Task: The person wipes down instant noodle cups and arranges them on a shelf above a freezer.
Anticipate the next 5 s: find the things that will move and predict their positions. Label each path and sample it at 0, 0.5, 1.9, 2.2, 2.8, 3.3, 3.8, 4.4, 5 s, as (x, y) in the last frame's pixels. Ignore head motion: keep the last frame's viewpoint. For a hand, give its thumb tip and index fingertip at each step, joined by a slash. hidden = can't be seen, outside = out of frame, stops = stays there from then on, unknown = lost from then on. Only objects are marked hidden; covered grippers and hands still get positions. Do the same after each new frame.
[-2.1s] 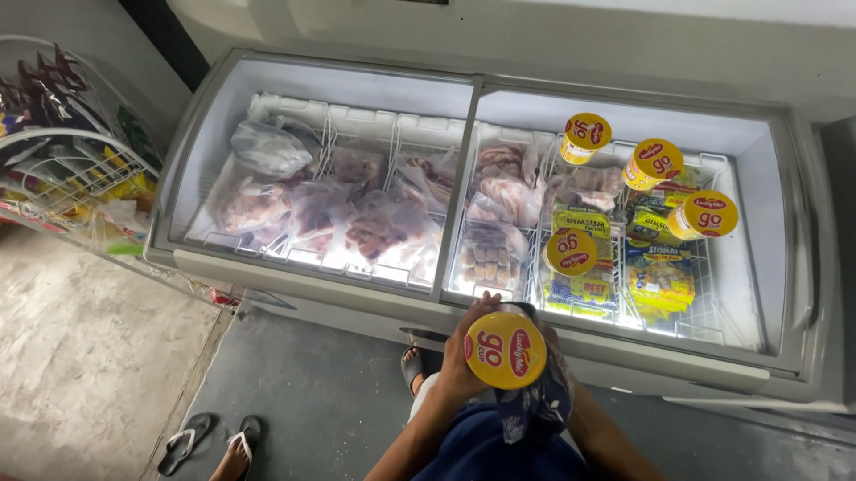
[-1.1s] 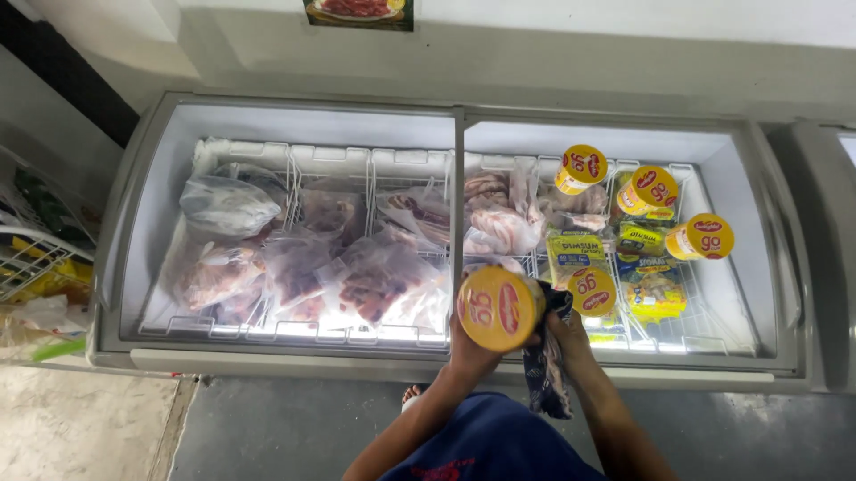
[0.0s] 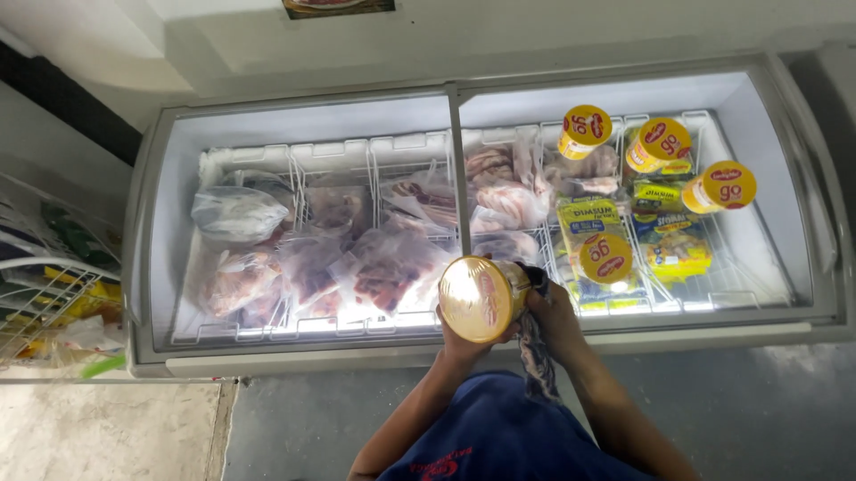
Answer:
yellow instant noodle cup: (481, 299) (571, 320) (595, 363) (540, 326) (455, 256) (461, 254) (456, 240) (467, 242) (466, 276)
dark blue patterned cloth: (535, 339) (603, 379) (639, 366) (576, 337) (520, 308) (508, 321) (506, 319) (521, 255) (466, 247)
left hand: (518, 326)/(483, 267) (609, 351)/(572, 305) (617, 356)/(587, 307) (562, 321)/(530, 280) (483, 280)/(466, 257) (491, 283)/(469, 248) (480, 267)/(474, 251) (491, 268)/(484, 250) (451, 250)/(477, 246)
right hand: (528, 289)/(513, 282) (608, 318)/(586, 328) (620, 293)/(586, 299) (553, 267)/(531, 267) (512, 270)/(500, 255) (489, 272)/(486, 251) (489, 280)/(484, 270) (539, 213)/(526, 217) (477, 299)/(456, 264)

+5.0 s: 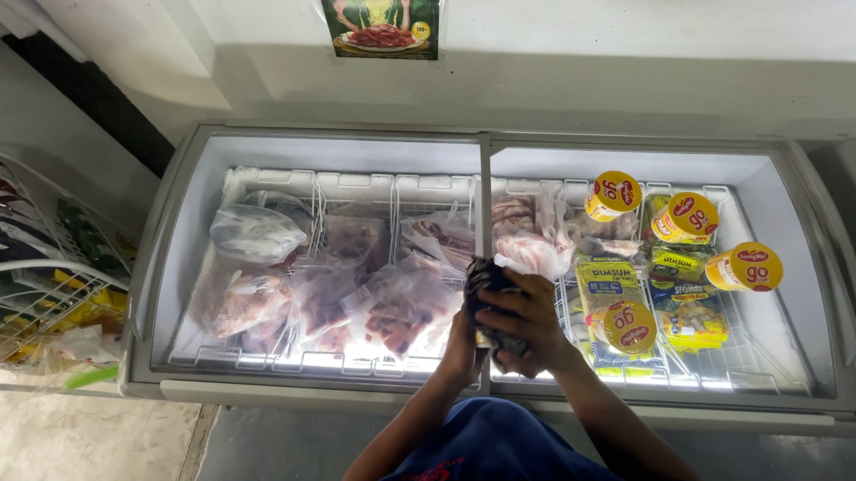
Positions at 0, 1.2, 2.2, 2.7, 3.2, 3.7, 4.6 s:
yellow instant noodle cup: (481, 329) (502, 371) (477, 373) (479, 348) (478, 347) (498, 340) (486, 316)
dark blue patterned cloth: (491, 305) (501, 342) (491, 339) (498, 325) (524, 384) (522, 389) (525, 336)
left hand: (469, 301)/(496, 299) (501, 344)/(510, 334) (474, 326)/(499, 327) (468, 344)/(483, 320) (478, 388)/(460, 314) (508, 366)/(472, 298) (512, 344)/(476, 296)
right hand: (497, 361)/(479, 321) (485, 332)/(493, 331) (497, 345)/(490, 325) (493, 343)/(476, 303) (527, 387)/(514, 319) (517, 331)/(504, 313) (527, 299)/(511, 314)

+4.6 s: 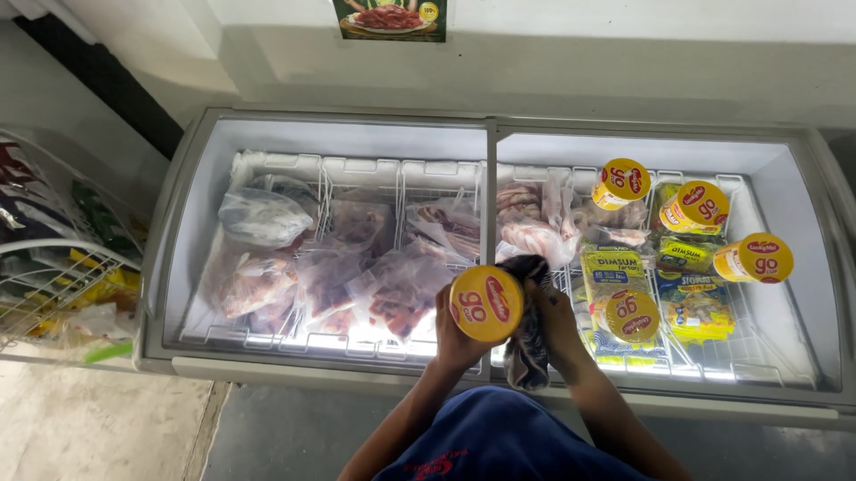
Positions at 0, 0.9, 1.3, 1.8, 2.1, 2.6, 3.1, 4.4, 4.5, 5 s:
yellow instant noodle cup: (487, 303) (535, 261) (555, 258) (628, 264) (579, 252) (615, 276) (577, 184) outside outside outside
dark blue patterned cloth: (527, 325) (577, 287) (593, 268) (637, 227) (668, 275) (610, 319) (627, 271) outside outside outside
left hand: (512, 332)/(477, 283) (527, 276)/(554, 257) (588, 287)/(570, 271) (651, 292)/(606, 245) (614, 295)/(609, 276) (649, 308)/(575, 251) (597, 222)/(526, 172) outside outside outside
right hand: (530, 288)/(514, 303) (565, 323)/(581, 280) (617, 256)/(579, 247) (666, 230)/(630, 224) (669, 329)/(656, 288) (622, 237)/(578, 241) (593, 245)/(620, 179) outside outside outside

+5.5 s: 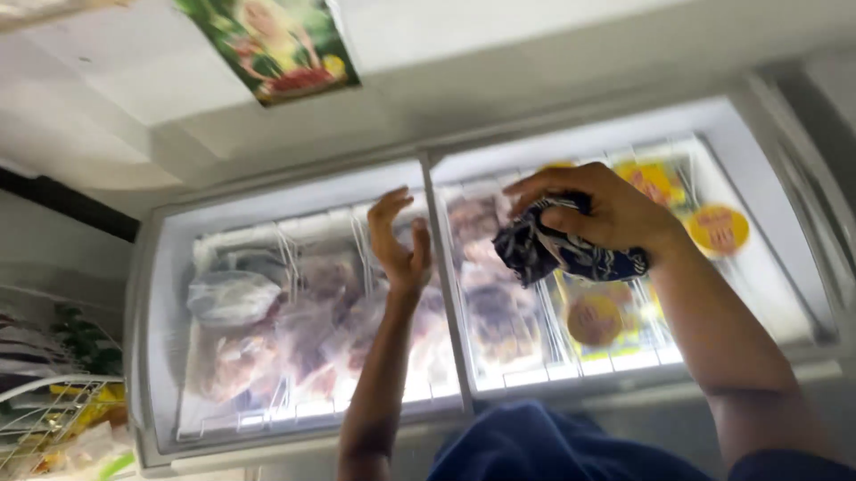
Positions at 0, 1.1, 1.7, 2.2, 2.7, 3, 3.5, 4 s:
dark blue patterned cloth: (562, 243) (636, 310) (630, 285) (563, 169) outside outside outside (476, 67)
right hand: (541, 218)/(511, 186) (636, 260)/(615, 253) (632, 240)/(601, 239) (589, 205)/(563, 204) outside outside outside outside

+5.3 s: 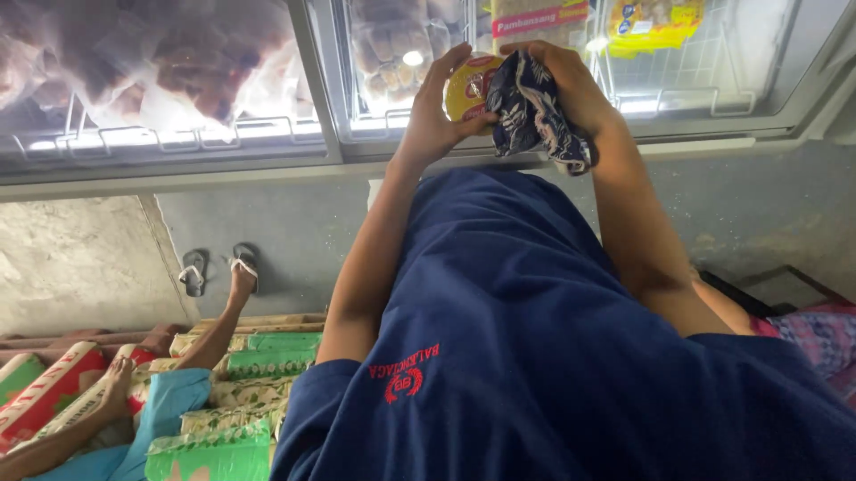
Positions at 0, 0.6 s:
dark blue patterned cloth: (535, 114) (502, 82)
yellow instant noodle cup: (476, 94) (380, 77)
left hand: (496, 118)/(466, 46) (341, 78)/(363, 22)
right hand: (537, 46)/(503, 53) (518, 34)/outside

